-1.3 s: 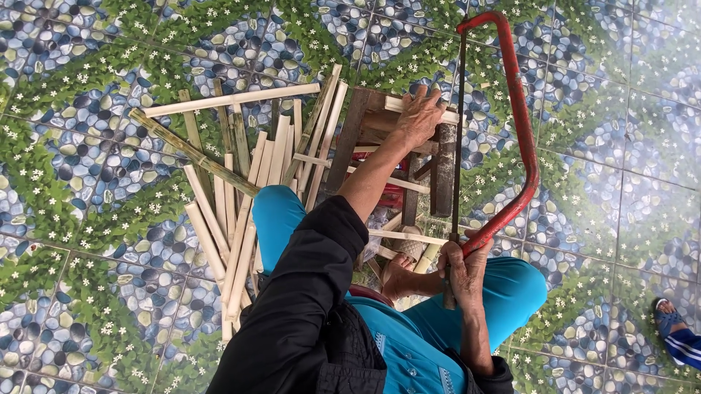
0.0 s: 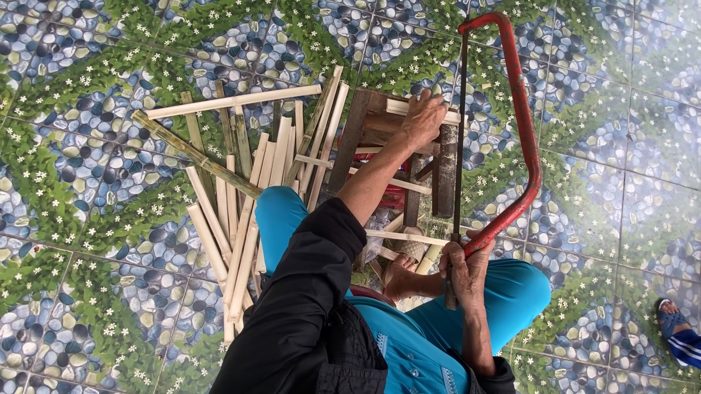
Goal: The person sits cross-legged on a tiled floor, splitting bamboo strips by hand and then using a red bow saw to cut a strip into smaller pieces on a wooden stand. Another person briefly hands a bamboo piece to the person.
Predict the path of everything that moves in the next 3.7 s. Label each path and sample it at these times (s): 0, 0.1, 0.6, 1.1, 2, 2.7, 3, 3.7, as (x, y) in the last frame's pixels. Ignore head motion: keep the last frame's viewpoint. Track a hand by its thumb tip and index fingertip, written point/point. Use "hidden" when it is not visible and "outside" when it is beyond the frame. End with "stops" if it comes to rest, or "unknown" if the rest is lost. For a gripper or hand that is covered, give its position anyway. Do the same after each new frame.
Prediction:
red bow saw: (525, 132) (525, 131) (525, 130) (528, 133) (523, 154) (522, 153) (522, 155) (514, 165)
short pale bamboo strip bundle: (423, 112) (423, 111) (422, 111) (423, 111) (420, 132) stops
left hand: (434, 120)/(443, 113) (433, 119)/(442, 113) (431, 120)/(440, 113) (427, 120)/(443, 110) (426, 140)/(439, 132) (442, 140)/(436, 136) (438, 141)/(442, 132) (447, 143)/(438, 135)
right hand: (452, 242)/(466, 234) (453, 242)/(467, 233) (452, 241)/(465, 231) (452, 241)/(466, 230) (451, 266)/(461, 255) (450, 267)/(455, 259) (451, 269)/(457, 260) (445, 272)/(456, 263)

